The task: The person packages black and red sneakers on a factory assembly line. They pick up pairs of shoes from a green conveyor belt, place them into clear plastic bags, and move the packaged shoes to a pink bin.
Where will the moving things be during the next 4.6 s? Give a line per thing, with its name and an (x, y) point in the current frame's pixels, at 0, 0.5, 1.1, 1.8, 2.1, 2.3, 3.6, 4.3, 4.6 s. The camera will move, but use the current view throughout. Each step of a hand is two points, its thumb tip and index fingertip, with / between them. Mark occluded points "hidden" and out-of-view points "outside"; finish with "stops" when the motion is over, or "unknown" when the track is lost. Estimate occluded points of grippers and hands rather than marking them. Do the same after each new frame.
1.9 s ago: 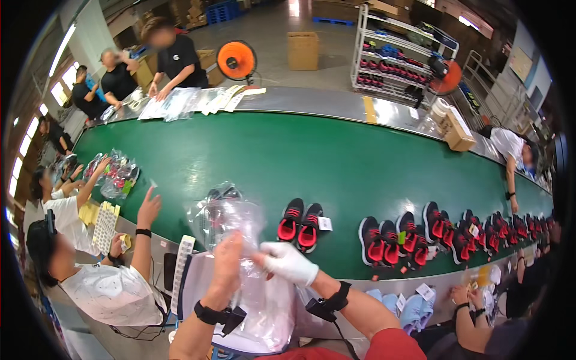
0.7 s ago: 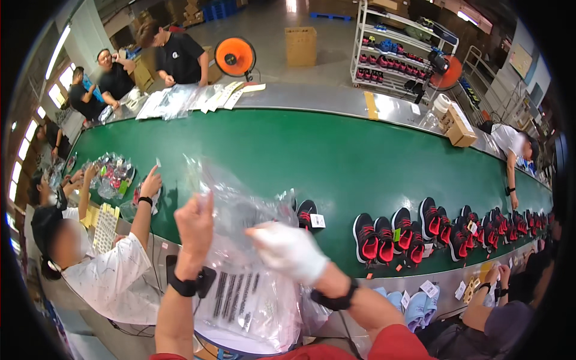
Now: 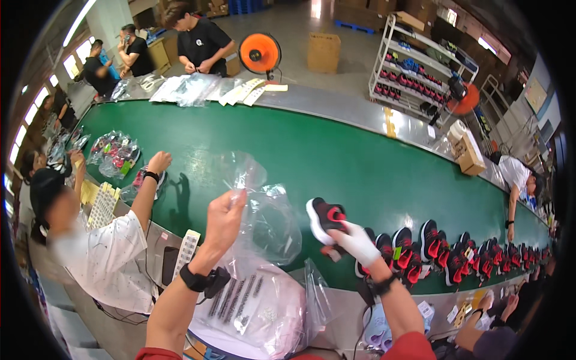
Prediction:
black and red sneaker pair: (328, 222) (378, 298) (389, 266) (387, 251) (270, 259) stops
black and red sneaker pair: (376, 250) (376, 250) (376, 250) (376, 250) (376, 250) (376, 250) (376, 250) (421, 261) (415, 251)
clear plastic bag: (256, 216) (447, 279) (413, 279) (390, 251) (270, 259) stops
clear plastic bag: hidden hidden hidden hidden (260, 217) (300, 229) (312, 226) (344, 230) (388, 232)
left hand: (245, 192)/(241, 208) (393, 244)/(386, 238) (373, 290)/(372, 286) (334, 275)/(330, 274) (282, 221)/(287, 220) (319, 235)/(323, 231) (303, 211)/(296, 224) (364, 218)/(358, 225) (427, 273)/(428, 267)
right hand: (333, 235)/(329, 230) (345, 310)/(357, 293) (334, 284)/(336, 277) (317, 263)/(316, 254) (295, 251)/(294, 246) (332, 268)/(324, 260) (381, 262)/(383, 251) (443, 274)/(432, 263) (399, 305)/(406, 299)

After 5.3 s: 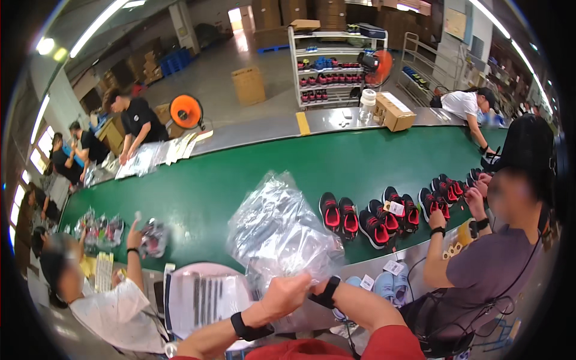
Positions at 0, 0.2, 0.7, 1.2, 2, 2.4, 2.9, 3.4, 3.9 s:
black and red sneaker pair: (286, 238) (278, 235) (219, 220) stops
black and red sneaker pair: (300, 228) (300, 228) (300, 228) (300, 228) (300, 228) (300, 228) (297, 231) (314, 244) (313, 245)
clear plastic bag: (282, 234) (273, 235) (219, 218) stops
clear plastic bag: hidden hidden (221, 221) (265, 267) (281, 282) (227, 252) (242, 249) (285, 217) (315, 242)
left hand: (297, 276)/(296, 274) (263, 262)/(262, 260) (238, 231)/(235, 232) (245, 231)/(248, 228) (306, 323)/(307, 319) (198, 228)/(199, 232) (215, 222)/(215, 226) (302, 221)/(301, 221) (345, 235)/(341, 233)
right hand: (276, 267)/(278, 261) (264, 265)/(268, 261) (219, 239)/(220, 236) (293, 259)/(294, 266) (279, 256)/(278, 252) (266, 265)/(263, 254) (296, 244)/(302, 240) (320, 265)/(326, 254) (315, 284)/(311, 269)

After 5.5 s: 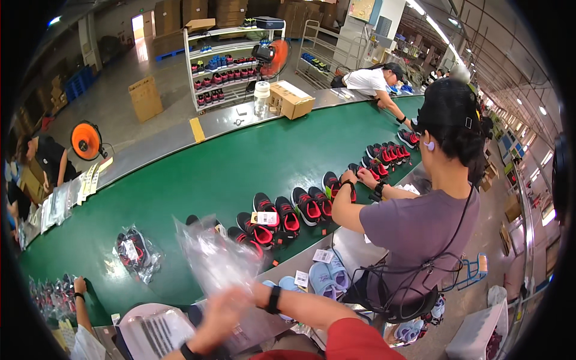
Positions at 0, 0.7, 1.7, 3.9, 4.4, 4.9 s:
black and red sneaker pair: (203, 231) (188, 238) (208, 275) (66, 302) stops
black and red sneaker pair: (249, 236) (249, 236) (249, 236) (249, 236) (249, 236) (201, 248)
clear plastic bag: (219, 261) (131, 269) (149, 244) (66, 302) stops
clear plastic bag: hidden hidden hidden (232, 294) (171, 296) (155, 269)
left hand: (235, 300)/(236, 299) (117, 274)/(118, 279) (188, 230)/(191, 231) (279, 336)/(278, 334) (140, 274)/(141, 281) (137, 261)/(141, 268)
right hand: (214, 280)/(208, 272) (191, 257)/(197, 240) (221, 305)/(224, 294) (216, 281)/(213, 279) (214, 273)/(213, 262) (218, 259)/(222, 257)

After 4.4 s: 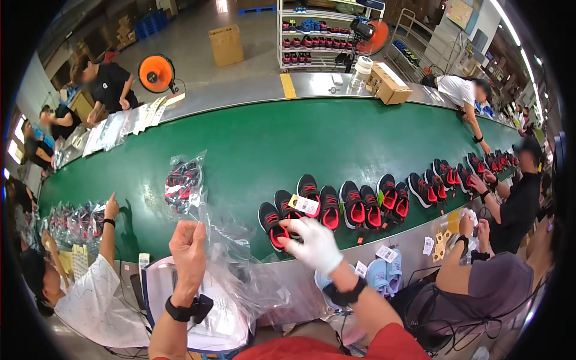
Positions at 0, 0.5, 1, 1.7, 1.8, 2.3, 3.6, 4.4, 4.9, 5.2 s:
black and red sneaker pair: (279, 220) (273, 214) (318, 264) (281, 262) (276, 255) (105, 246) stops
black and red sneaker pair: (318, 201) (318, 201) (318, 201) (318, 201) (318, 201) (318, 201) (318, 201) (289, 211) (317, 254) (331, 249)
clear plastic bag: (236, 265) (223, 228) (263, 244) (276, 277) (273, 258) (105, 246) stops
clear plastic bag: hidden hidden hidden hidden hidden (198, 257) (241, 252) (246, 239) (267, 250) (274, 211)
left hand: (200, 226)/(199, 234) (201, 210)/(201, 217) (289, 218)/(283, 222) (295, 289)/(296, 288) (281, 264)/(281, 266) (201, 226)/(198, 230) (235, 255)/(234, 246) (218, 215)/(215, 205) (277, 219)/(282, 218) (307, 186)/(303, 187)
right hand: (282, 246)/(284, 234) (287, 230)/(291, 228) (292, 279)/(306, 264) (268, 267)/(280, 257) (258, 272)/(265, 260) (234, 248)/(234, 251) (247, 254)/(246, 236) (294, 218)/(296, 217) (331, 265)/(334, 265) (316, 284)/(323, 275)

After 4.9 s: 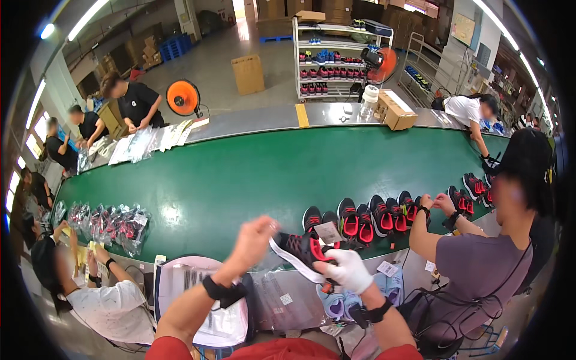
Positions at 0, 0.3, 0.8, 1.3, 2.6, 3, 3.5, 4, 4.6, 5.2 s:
black and red sneaker pair: (304, 255) (320, 254) (306, 281) (293, 250) (252, 224) stops
clear plastic bag: (268, 256) (278, 225) (293, 283) (296, 253) (250, 220) stops
clear plastic bag: hidden hidden hidden hidden (293, 301) (302, 301) (288, 292) (281, 258) (293, 307) (243, 260)
left hand: (274, 226)/(279, 226) (300, 201)/(298, 203) (303, 232)/(301, 226) (316, 298)/(322, 292) (326, 300)/(319, 293) (300, 300)/(298, 298) (286, 288)/(288, 282) (254, 248)/(256, 253) (307, 335)/(309, 332) (200, 240)/(198, 238)
right hand: (318, 268)/(323, 270) (305, 285)/(312, 277) (294, 314)/(295, 304) (280, 271)/(289, 265) (338, 291)/(337, 291) (361, 272)/(359, 269) (291, 299)/(293, 290) (314, 271)/(317, 256) (282, 277)/(283, 272) (286, 257)/(283, 250)

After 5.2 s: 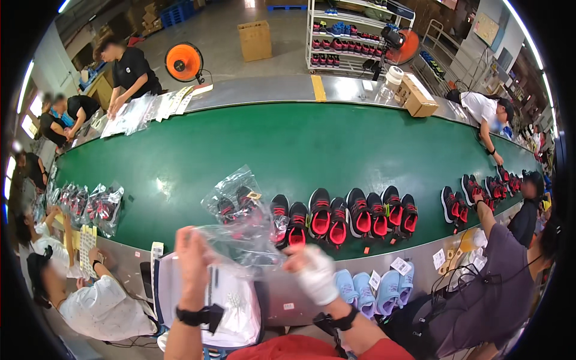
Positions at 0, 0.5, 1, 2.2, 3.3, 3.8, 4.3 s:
black and red sneaker pair: (289, 221) (281, 220) (315, 268) (302, 223) (241, 191) stops
clear plastic bag: (241, 249) (214, 267) (261, 242) (299, 209) (242, 195) stops
left hand: (195, 232)/(194, 229) (181, 246)/(182, 243) (257, 221)/(259, 223) (292, 279)/(297, 272) (261, 302)/(243, 291) (266, 302)/(252, 292) (257, 294)/(259, 291)
right hand: (290, 258)/(287, 248) (273, 242)/(282, 236) (353, 292)/(343, 273) (302, 264)/(317, 254) (270, 278)/(274, 273) outside (240, 288)/(237, 280)

